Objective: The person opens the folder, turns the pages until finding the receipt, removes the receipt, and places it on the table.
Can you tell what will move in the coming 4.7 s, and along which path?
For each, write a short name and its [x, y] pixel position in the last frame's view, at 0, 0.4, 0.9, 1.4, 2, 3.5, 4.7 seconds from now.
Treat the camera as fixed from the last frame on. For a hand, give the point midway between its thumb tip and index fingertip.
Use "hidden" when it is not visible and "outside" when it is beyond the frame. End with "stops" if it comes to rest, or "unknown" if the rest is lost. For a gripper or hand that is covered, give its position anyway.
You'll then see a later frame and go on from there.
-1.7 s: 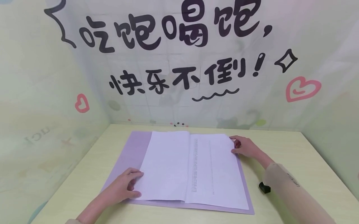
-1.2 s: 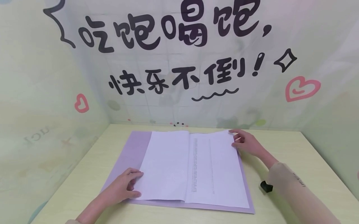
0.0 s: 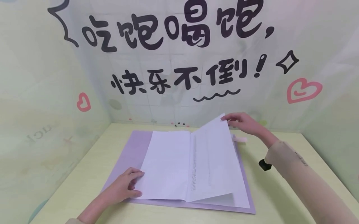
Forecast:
white printed page: [211, 160] [207, 157] [197, 156] [183, 157] [171, 161] [165, 166] [166, 166]
right hand: [220, 121] [210, 116] [194, 112] [177, 112] [159, 118] [152, 142] [153, 149]

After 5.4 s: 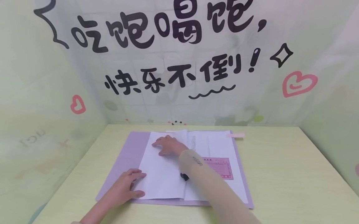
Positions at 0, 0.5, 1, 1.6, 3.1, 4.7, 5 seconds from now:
pink receipt: [217, 168] [217, 168] [217, 168] [217, 168] [208, 169] [209, 169] [212, 168]
right hand: [151, 150] [157, 144] [179, 137] [209, 151] [222, 169] [223, 167] [225, 165]

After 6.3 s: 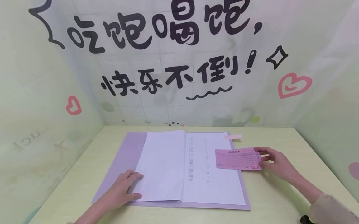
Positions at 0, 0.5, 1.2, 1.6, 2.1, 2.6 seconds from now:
pink receipt: [238, 159] [249, 158] [261, 159] [262, 160] [262, 160] hidden
right hand: [251, 156] [262, 154] [272, 157] [273, 159] [273, 162] unknown

